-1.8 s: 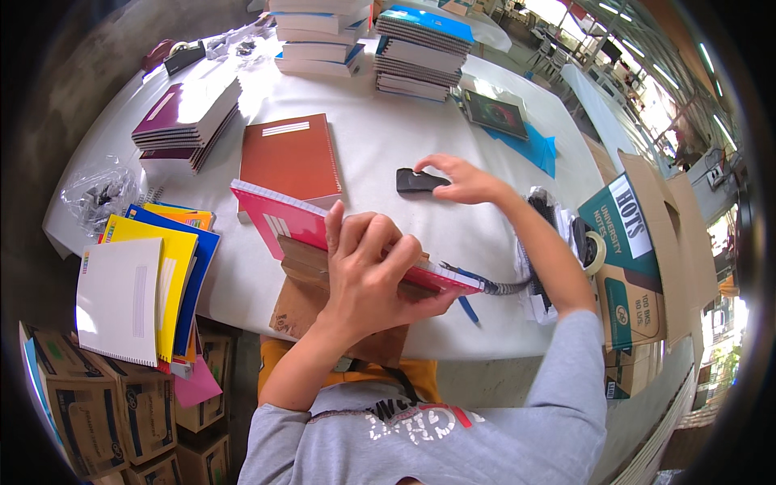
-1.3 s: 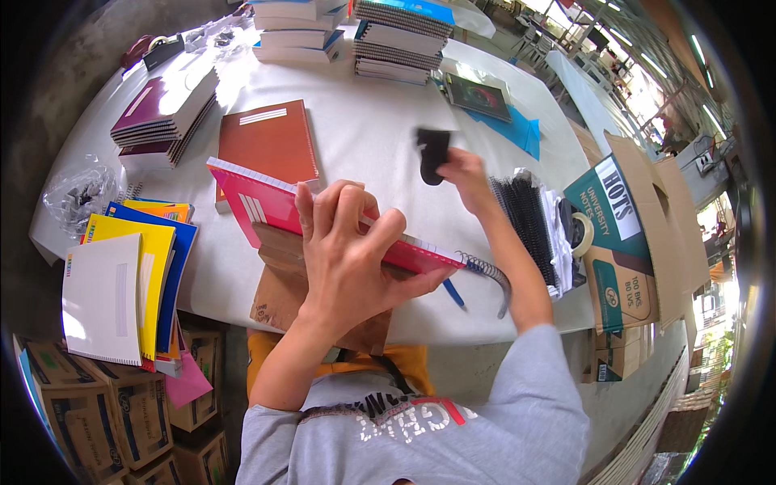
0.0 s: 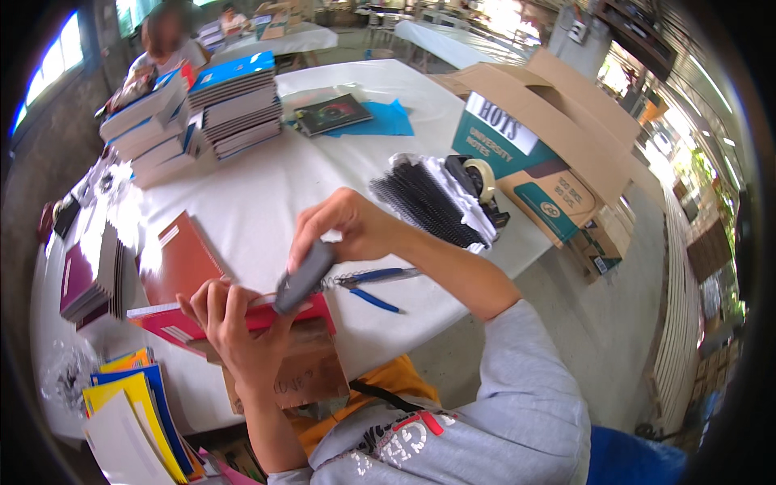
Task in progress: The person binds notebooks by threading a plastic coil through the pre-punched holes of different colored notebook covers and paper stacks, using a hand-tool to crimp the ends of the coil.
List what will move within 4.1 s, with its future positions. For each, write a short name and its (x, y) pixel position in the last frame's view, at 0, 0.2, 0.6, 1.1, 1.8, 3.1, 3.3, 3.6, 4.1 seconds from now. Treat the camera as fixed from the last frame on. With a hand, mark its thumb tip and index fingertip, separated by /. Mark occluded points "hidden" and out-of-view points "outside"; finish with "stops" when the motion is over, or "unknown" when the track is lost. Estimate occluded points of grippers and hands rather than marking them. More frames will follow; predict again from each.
pink notebook: (236, 325) (236, 332) (237, 328) (246, 311) (257, 312) (238, 318) (246, 316) (240, 309) (247, 316)
black rubber pad: (304, 276) (291, 284) (283, 290) (269, 257) (252, 277) (208, 264) (198, 283) (186, 261) (181, 287)
black spiral coil: (364, 279) (361, 289) (369, 312) (342, 266) (320, 281) (260, 307) (257, 293) (219, 301) (213, 308)
left hand: (282, 308)/(256, 306) (296, 319)/(250, 320) (285, 317)/(223, 293) (253, 301)/(197, 286) (260, 303)/(214, 296) (240, 312)/(185, 303) (225, 307)/(170, 304) (214, 309)/(159, 305) (209, 314)/(140, 311)
right hand: (316, 281)/(299, 284) (307, 275)/(289, 279) (295, 284)/(277, 284) (279, 274)/(257, 273) (285, 273)/(268, 268) (230, 272)/(212, 271) (226, 272)/(207, 265) (210, 278)/(188, 279) (184, 287)/(163, 293)

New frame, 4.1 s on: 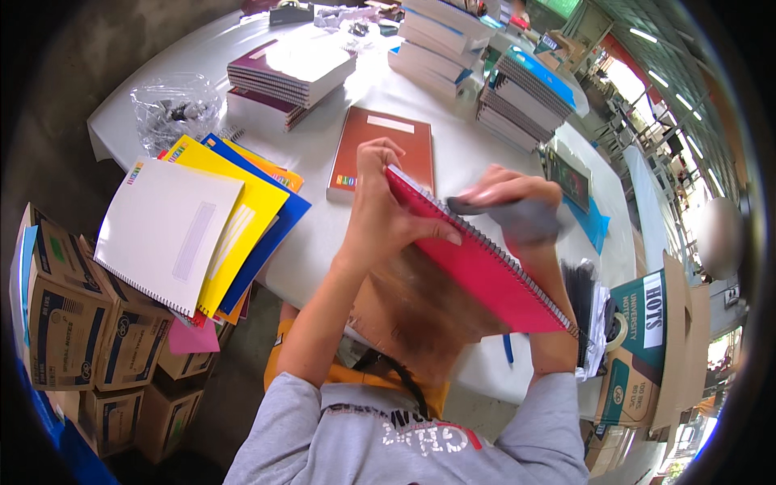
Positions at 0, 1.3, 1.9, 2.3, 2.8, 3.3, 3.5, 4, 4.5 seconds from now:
pink notebook: (461, 267) (483, 182) (443, 261) (438, 258) (180, 141) (188, 202) (186, 214) stops
brown notebook: (382, 148) (382, 148) (382, 148) (382, 148) (382, 148) (382, 148) (392, 147) (368, 129) (409, 162)
black rubber pad: (509, 216) (520, 248) stops
blue-handled pliers: (508, 347) (511, 322) (499, 393) (458, 407) (546, 301) (532, 299) stops
black spiral coil: (500, 252) (523, 203) (506, 303) (507, 300) (102, 200) (134, 251) (141, 264) stops
left hand: (453, 238)/(395, 163) (491, 271)/(480, 230) (445, 362)/(486, 348) (451, 352)/(477, 346) (127, 289)/(130, 285) (253, 265)/(231, 250) (379, 186)/(344, 149) (376, 187)/(358, 165) (372, 184)/(337, 165)
right hand: (473, 203)/(460, 188) (498, 331)/(518, 310) (468, 403)/(488, 384) (467, 405)/(456, 375) (542, 305)/(545, 289) (497, 229)/(502, 211) (441, 164)/(444, 172) (433, 131)/(430, 146) (437, 186)/(438, 186)

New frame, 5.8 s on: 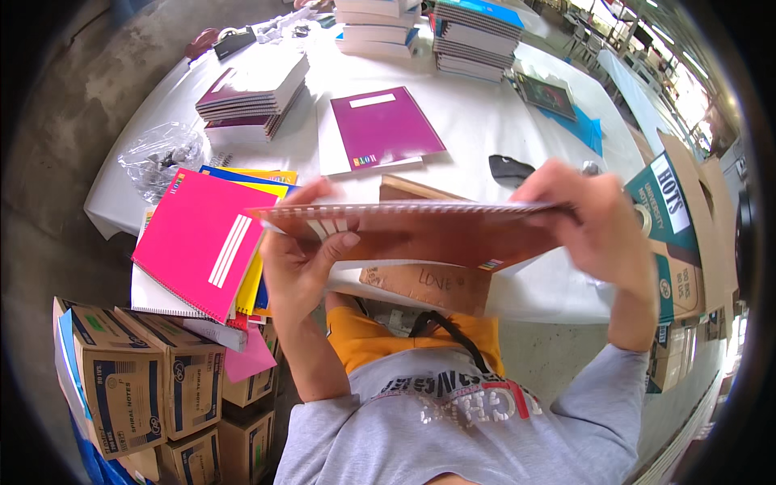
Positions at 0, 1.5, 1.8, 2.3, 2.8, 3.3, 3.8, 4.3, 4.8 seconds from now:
brown notebook: (418, 233) (446, 163) (437, 179) (499, 163) (493, 163) (485, 179) (475, 168) (463, 178) (472, 197)
black rubber pad: (510, 171) (510, 171) (510, 171) (510, 171) (510, 171) (510, 171) (510, 171) (510, 171) (529, 116)
black spiral coil: hidden hidden hidden (583, 195) (561, 219) (583, 211) (580, 220) (580, 226) (552, 256)
left hand: (353, 236)/(316, 185) (369, 207)/(354, 189) (362, 213)/(347, 195) (550, 208)/(535, 164) (545, 206)/(528, 185) (543, 222)/(525, 205) (540, 221)/(519, 182) (524, 225)/(490, 199) (501, 209)/(468, 177)
right hand: (548, 217)/(539, 195) (512, 215)/(519, 183) (582, 193)/(586, 189) (591, 181)/(590, 171) (565, 186)/(569, 175) (573, 216)/(571, 196) (569, 209)/(565, 195) (538, 189)/(518, 174) (534, 152)/(529, 136)

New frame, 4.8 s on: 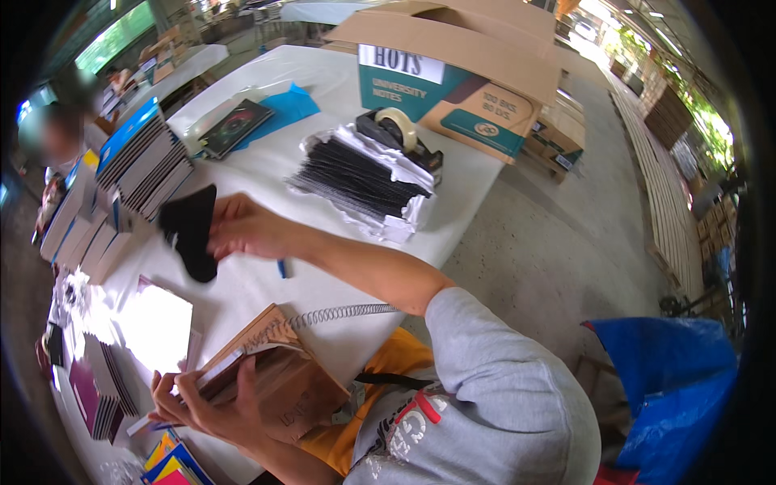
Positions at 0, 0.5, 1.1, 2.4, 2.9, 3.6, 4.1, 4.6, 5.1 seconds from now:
brown notebook: (218, 378) (224, 373) (226, 383) (240, 315) (237, 320) (230, 315) (233, 317) (230, 323) (165, 343)
black rubber pad: (192, 230) (239, 320) (276, 370) (186, 338) (190, 372) (152, 404) (146, 394) (152, 376) hidden
blue-handled pliers: (283, 267) (283, 267) (283, 267) (283, 267) (283, 267) (283, 267) (307, 239) (322, 223) (331, 213)
black spiral coil: (327, 315) (309, 291) (332, 316) (222, 343) (231, 345) (184, 364) (192, 339) (207, 318) (106, 345)
left hand: (244, 354)/(198, 375) (241, 355)/(201, 384) (260, 355)/(222, 373) (206, 364)/(164, 385) (202, 366)/(161, 381) (183, 363)/(143, 380) (181, 377)/(133, 397) (169, 385)/(141, 405) (103, 467)/(102, 460)
right hand: (222, 258)/(206, 250) (262, 325)/(228, 331) (274, 332)/(260, 339) (194, 317)/(183, 327) (184, 332)/(169, 346) (153, 346)/(139, 363) (163, 353)/(152, 358) (169, 330)/(160, 347) (320, 254)/(319, 204)

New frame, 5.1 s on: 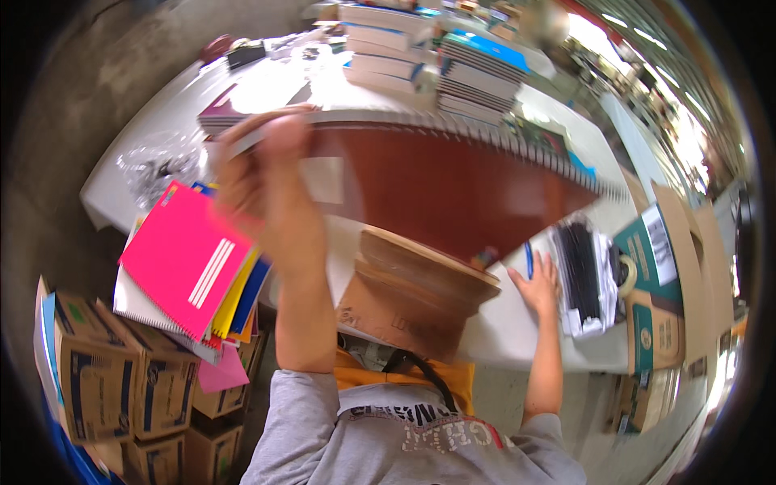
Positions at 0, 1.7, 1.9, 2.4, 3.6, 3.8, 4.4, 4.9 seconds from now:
brown notebook: (430, 182) (426, 249) (335, 147) (205, 242) stops
purple notebook: (322, 158) (322, 158) (322, 158) (322, 158) (402, 174) (392, 171) (394, 168) (398, 172)
blue-handled pliers: (530, 261) (495, 367) (551, 317) (516, 256) hidden hidden hidden hidden
black spiral coil: (467, 131) (503, 280) (221, 145) (157, 286) (170, 292) stops
left hand: (305, 131)/(304, 129) (456, 311)/(466, 298) (196, 251)/(177, 240) (207, 305)/(202, 301) (357, 176)/(326, 172) (353, 178)/(331, 176) (358, 178)/(337, 174) (365, 185)/(336, 173)
right hand: (512, 272)/(542, 249) (486, 380)/(488, 344) (542, 322)/(547, 297) (512, 258)/(524, 243) (419, 163)/(426, 167) (413, 159)/(412, 165) (406, 158)/(413, 148) (413, 172)/(422, 160)

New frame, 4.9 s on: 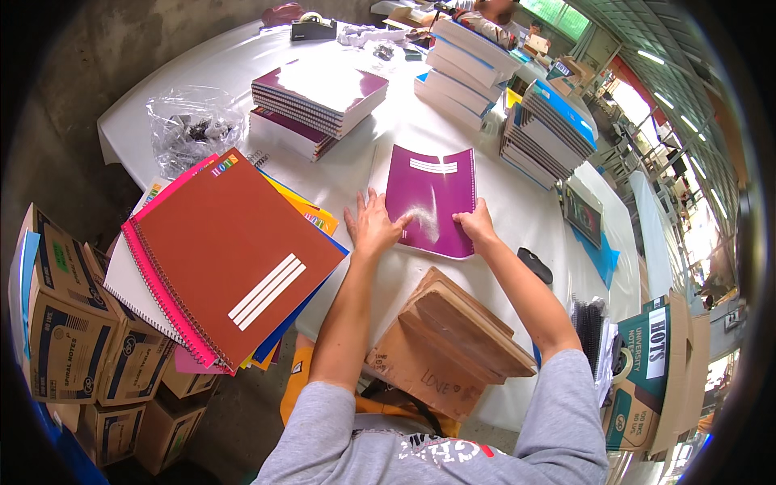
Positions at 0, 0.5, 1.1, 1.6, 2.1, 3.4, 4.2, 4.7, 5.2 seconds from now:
purple notebook: (430, 201) (417, 200) (542, 163) (455, 366) (490, 379) (504, 244) (523, 324) stops
black spiral coil: hidden hidden hidden hidden hidden hidden (595, 328) (591, 349) (579, 349)
left hand: (410, 217)/(380, 194) (407, 218)/(377, 191) (453, 197)/(394, 140) (396, 333)/(389, 287) (396, 343)/(382, 312) (396, 269)/(391, 247) (561, 351)/(566, 310) (557, 351)/(567, 331) (558, 356)/(568, 326)
right hand: (457, 214)/(468, 203) (448, 215)/(455, 190) (590, 190)/(612, 135) (513, 399)/(502, 352) (523, 403)/(553, 383) (546, 339)/(559, 330) (601, 314)/(614, 296) (583, 356)/(589, 339) (563, 353)/(574, 337)

